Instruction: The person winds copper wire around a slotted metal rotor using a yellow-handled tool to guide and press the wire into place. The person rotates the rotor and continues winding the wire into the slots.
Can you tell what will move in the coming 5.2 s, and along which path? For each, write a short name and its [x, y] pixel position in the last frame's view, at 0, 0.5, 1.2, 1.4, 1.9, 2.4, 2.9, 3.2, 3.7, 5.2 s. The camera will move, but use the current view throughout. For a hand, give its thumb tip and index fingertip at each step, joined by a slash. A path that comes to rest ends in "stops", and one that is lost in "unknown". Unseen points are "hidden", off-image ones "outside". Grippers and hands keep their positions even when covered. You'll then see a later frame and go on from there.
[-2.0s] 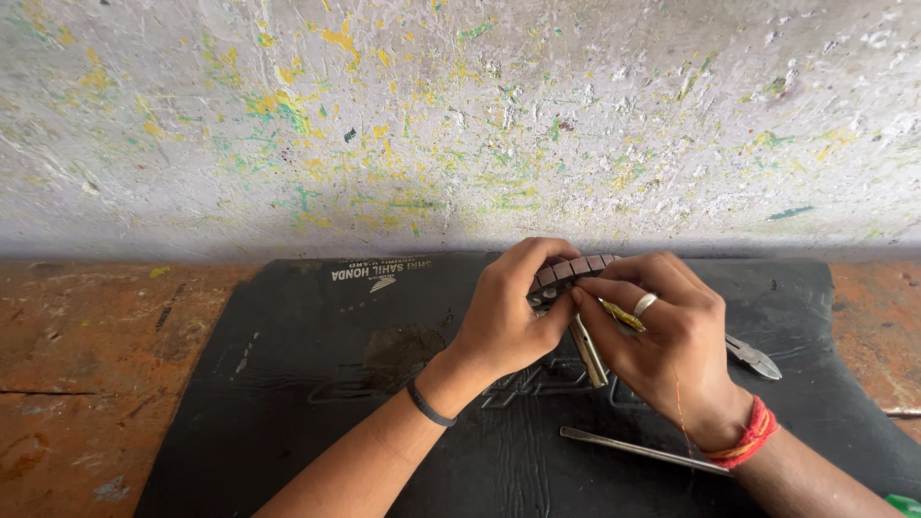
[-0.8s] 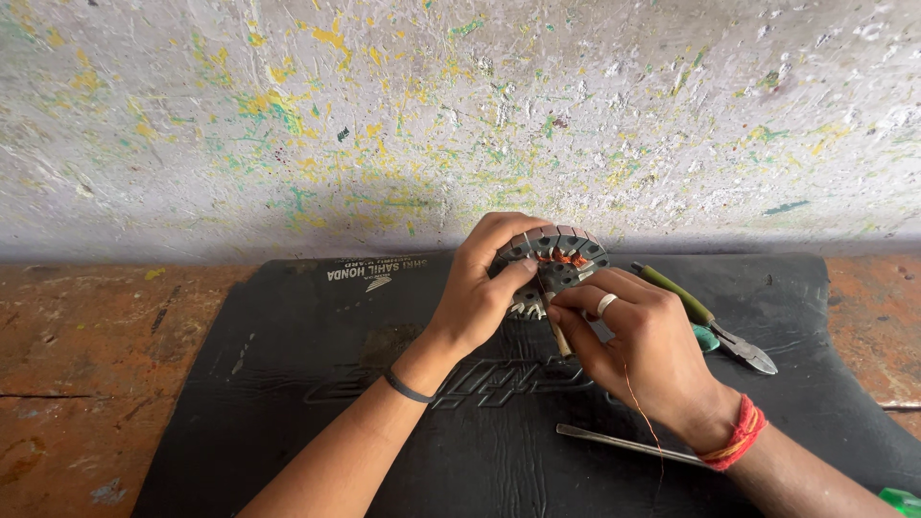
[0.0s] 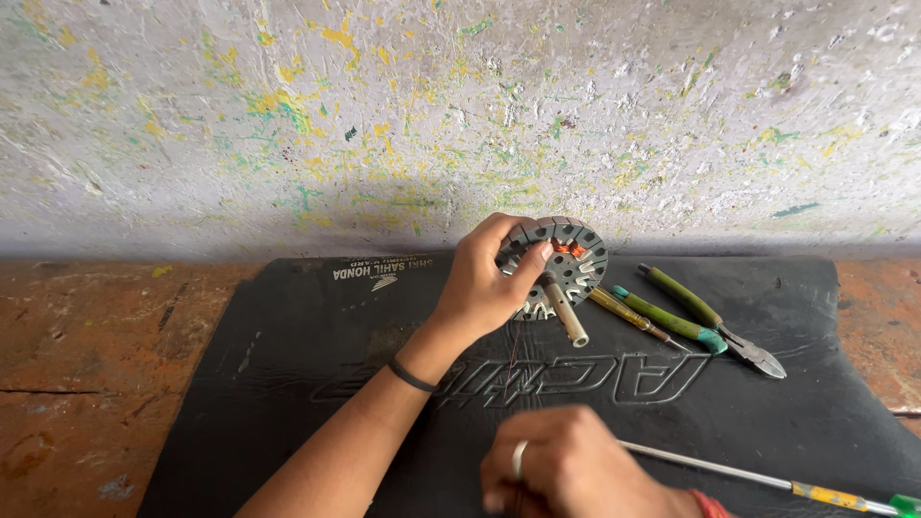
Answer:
slotted metal rotor with shaft: [550, 269] [548, 270] [573, 268] [576, 273] [555, 270] [556, 274] [563, 271] [562, 275] [563, 274] [573, 283]
thin copper wire: [514, 360] [510, 379] [503, 410] [553, 398] [509, 418] [531, 415] [535, 388] [551, 400] [555, 396] [620, 408]
left hand: [544, 247]/[537, 233] [544, 247]/[538, 231] [559, 263]/[566, 253] [565, 260]/[570, 249] [537, 239]/[538, 250] [534, 239]/[544, 254] [550, 252]/[557, 261] [547, 251]/[549, 266] [552, 263]/[557, 228] [575, 293]/[578, 258]

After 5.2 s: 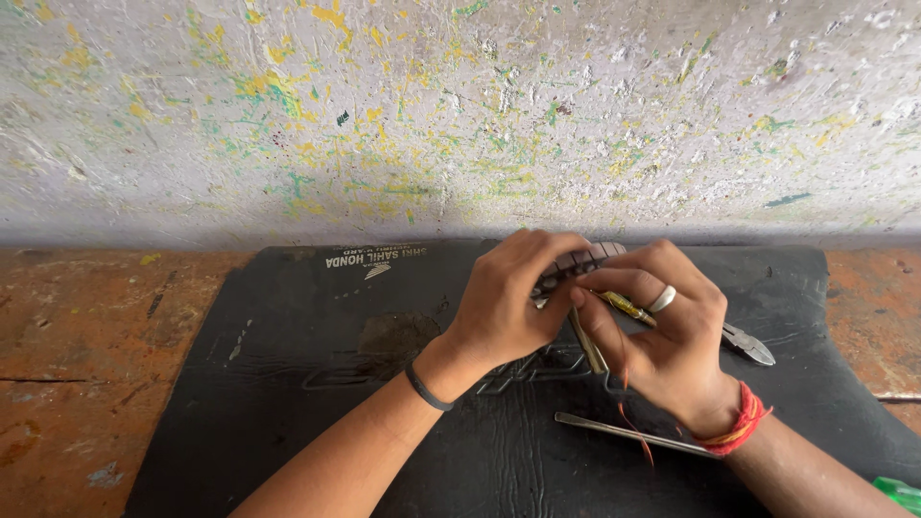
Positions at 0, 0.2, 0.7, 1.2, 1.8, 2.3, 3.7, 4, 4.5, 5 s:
slotted metal rotor with shaft: [576, 269] [564, 263] [573, 271] [567, 266] [563, 265] [551, 254] [548, 257] [550, 258] [546, 270] [530, 278]
thin copper wire: [625, 396] [623, 366] [615, 365] [609, 372] [608, 392] [524, 361] [489, 373] [489, 365] [501, 335] [490, 333]
small yellow-handled screwdriver: [626, 307] [626, 307] [626, 307] [626, 307] [626, 307] [626, 307] [612, 301] [631, 300] [642, 226] [595, 272]
left hand: [578, 279]/[582, 244] [568, 258]/[555, 221] [581, 276]/[583, 240] [569, 280]/[565, 234] [565, 276]/[558, 237] [551, 249]/[541, 221] [546, 240]/[544, 219] [543, 243]/[545, 229] [542, 257]/[544, 231] [508, 258]/[539, 226]
right hand: [582, 289]/[591, 274] [595, 269]/[603, 259] [589, 273]/[596, 263] [578, 285]/[580, 269] [568, 312]/[572, 308] [544, 410]/[536, 404] [613, 322]/[625, 303] [625, 298]/[650, 301] [641, 231]/[638, 235] [585, 294]/[606, 280]

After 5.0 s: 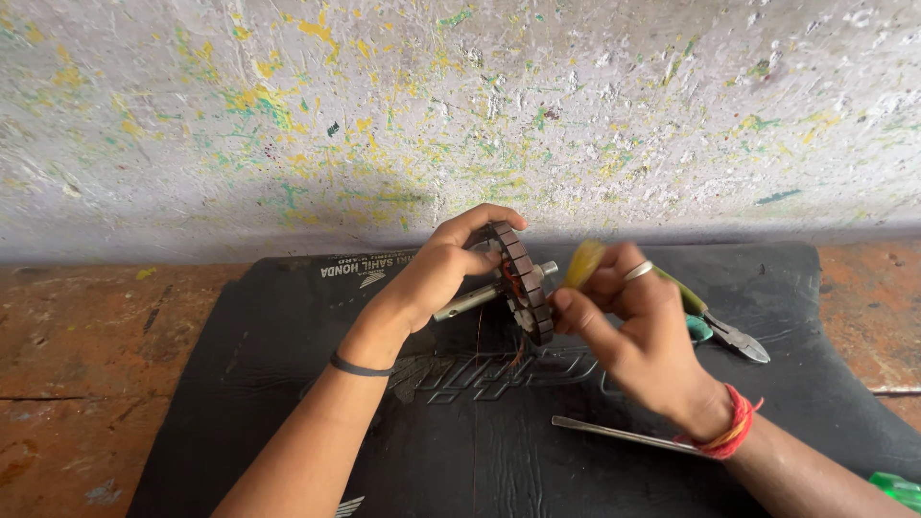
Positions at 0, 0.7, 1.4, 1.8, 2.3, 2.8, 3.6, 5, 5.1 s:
slotted metal rotor with shaft: [517, 283] [524, 305] [531, 308] [542, 279] [533, 276] [551, 283] [556, 289] [554, 276] [546, 277]
thin copper wire: [478, 338] [478, 342] [474, 345] [473, 367] [472, 369] [468, 382] [463, 392] [471, 390] [482, 381]
small yellow-handled screwdriver: [577, 276] [640, 263] [634, 258] [671, 220] [648, 270] [617, 336] stops
left hand: [494, 264]/[523, 232] [502, 285]/[550, 243] [516, 290]/[550, 260] [528, 256]/[527, 236] [531, 251]/[519, 240] [554, 280]/[552, 248] [553, 290]/[562, 265] [544, 262]/[558, 258] [543, 259]/[556, 252]
right hand: [568, 298]/[588, 283] [603, 266]/[606, 261] [595, 261]/[602, 255] [648, 238]/[652, 246] [585, 274]/[589, 257] [570, 287]/[573, 259] [571, 300]/[575, 264] [565, 307]/[546, 285] [567, 309]/[550, 292]

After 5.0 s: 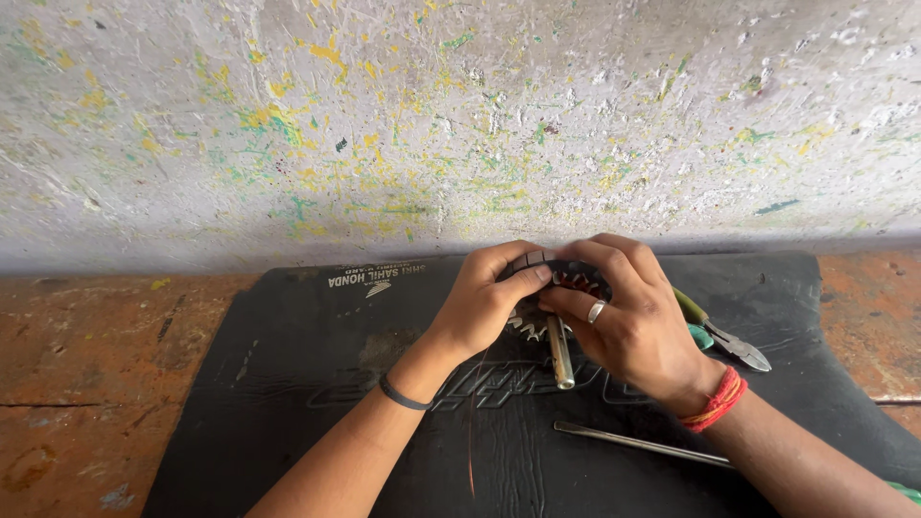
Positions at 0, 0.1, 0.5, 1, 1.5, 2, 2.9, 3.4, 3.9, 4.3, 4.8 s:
slotted metal rotor with shaft: [554, 285] [546, 286] [551, 289] [552, 293] [567, 299] [576, 309] [552, 293] [555, 297] [572, 302] [553, 288] [541, 286]
thin copper wire: [475, 396] [485, 387] [528, 371] [582, 351] [575, 360] [573, 358] [532, 405] [524, 420] [521, 417] [511, 449] [529, 393]
left hand: [545, 271]/[558, 267] [544, 268]/[557, 261] [537, 267]/[568, 238] [556, 287]/[564, 249] [571, 303]/[583, 256] [579, 308]/[598, 273] [527, 302]/[552, 268] [525, 296]/[552, 263] [554, 293]/[584, 264] [540, 261]/[557, 232] [537, 269]/[542, 232]
right hand: [565, 314]/[546, 294] [567, 317]/[550, 300] [582, 348]/[576, 341] [592, 287]/[594, 275] [607, 261]/[609, 253] [610, 263]/[600, 254] [548, 344]/[539, 311] [531, 390]/[546, 383] [525, 392]/[532, 380] [538, 435]/[522, 421] [607, 364]/[609, 351]

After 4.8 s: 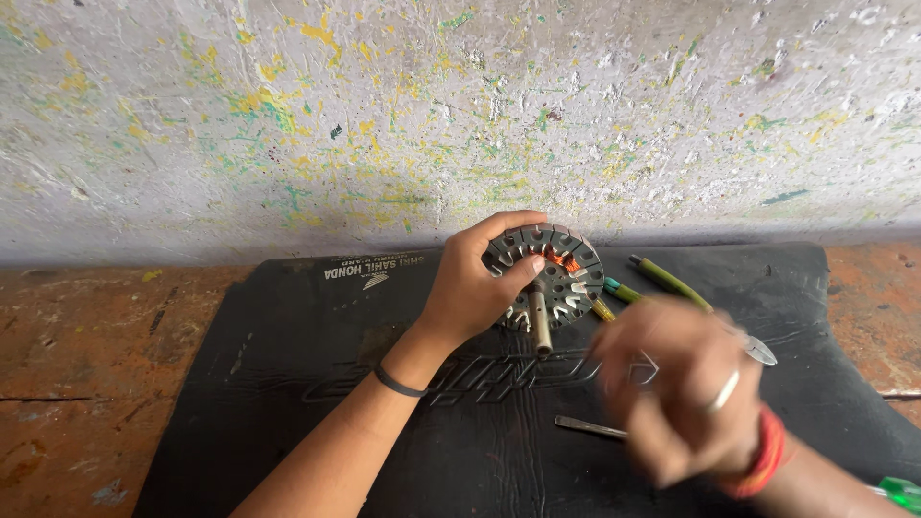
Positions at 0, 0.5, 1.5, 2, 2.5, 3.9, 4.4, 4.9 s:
slotted metal rotor with shaft: [543, 279] [538, 279] [527, 287] [514, 316] [520, 321] [532, 296] [528, 284] [557, 286]
thin copper wire: [530, 388] [532, 416] [504, 403] [497, 412] [496, 415] [522, 409] [525, 392] [551, 400]
small yellow-handled screwdriver: [603, 312] [599, 321] [593, 259] [622, 256] [628, 283] [605, 285] [575, 340] [575, 340]
left hand: [538, 262]/[544, 224] [535, 256]/[535, 225] [517, 258]/[532, 218] [519, 322]/[545, 262] [523, 345]/[558, 263] [526, 245]/[515, 256] [520, 237]/[507, 256] [555, 261]/[567, 257]
right hand: [612, 360]/[615, 347] [601, 337]/[623, 332] [596, 289]/[598, 281] [603, 281]/[612, 254] [599, 294]/[625, 275] [602, 304]/[625, 298] [583, 278]/[583, 252] [575, 330]/[542, 303]

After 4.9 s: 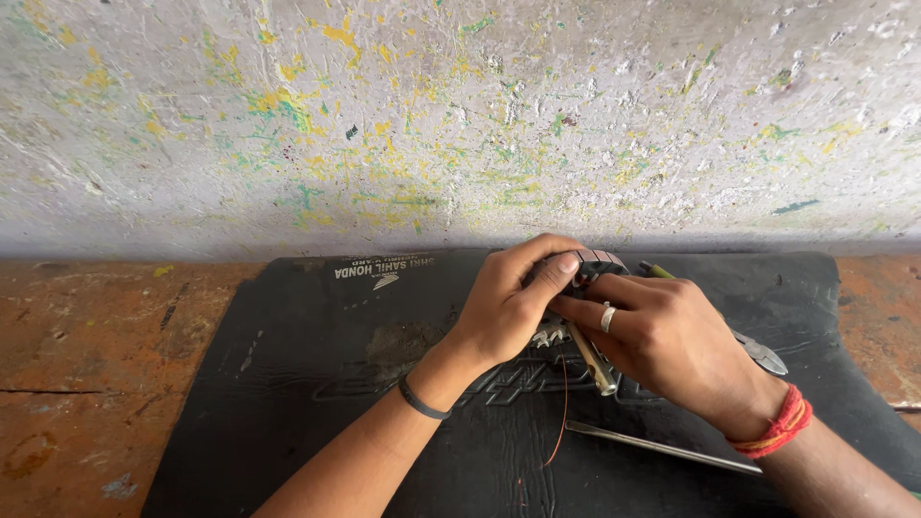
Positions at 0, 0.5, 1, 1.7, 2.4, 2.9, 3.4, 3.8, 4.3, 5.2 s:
slotted metal rotor with shaft: [571, 288] [569, 293] [559, 293] [578, 309] [590, 313] [567, 292] [567, 294] [567, 296] [560, 293] [532, 284]
thin copper wire: [564, 403] [531, 411] [595, 397] [601, 378] [612, 360] [553, 420] [562, 422] [579, 441] [580, 463] [507, 394]
left hand: [570, 262]/[582, 258] [585, 284]/[585, 263] [575, 280]/[569, 261] [604, 322]/[602, 282] [609, 324]/[608, 286] [581, 300]/[570, 268] [556, 288]/[561, 263] [557, 290]/[559, 272] [553, 273]/[558, 248] [527, 253]/[520, 225]
right hand: [589, 333]/[556, 305] [580, 333]/[598, 328] [598, 293]/[600, 285] [624, 266]/[630, 261] [629, 274]/[615, 262] [575, 324]/[583, 315] [569, 349]/[569, 338] [584, 359]/[593, 364] [570, 396]/[584, 390] [545, 516]/[546, 517]

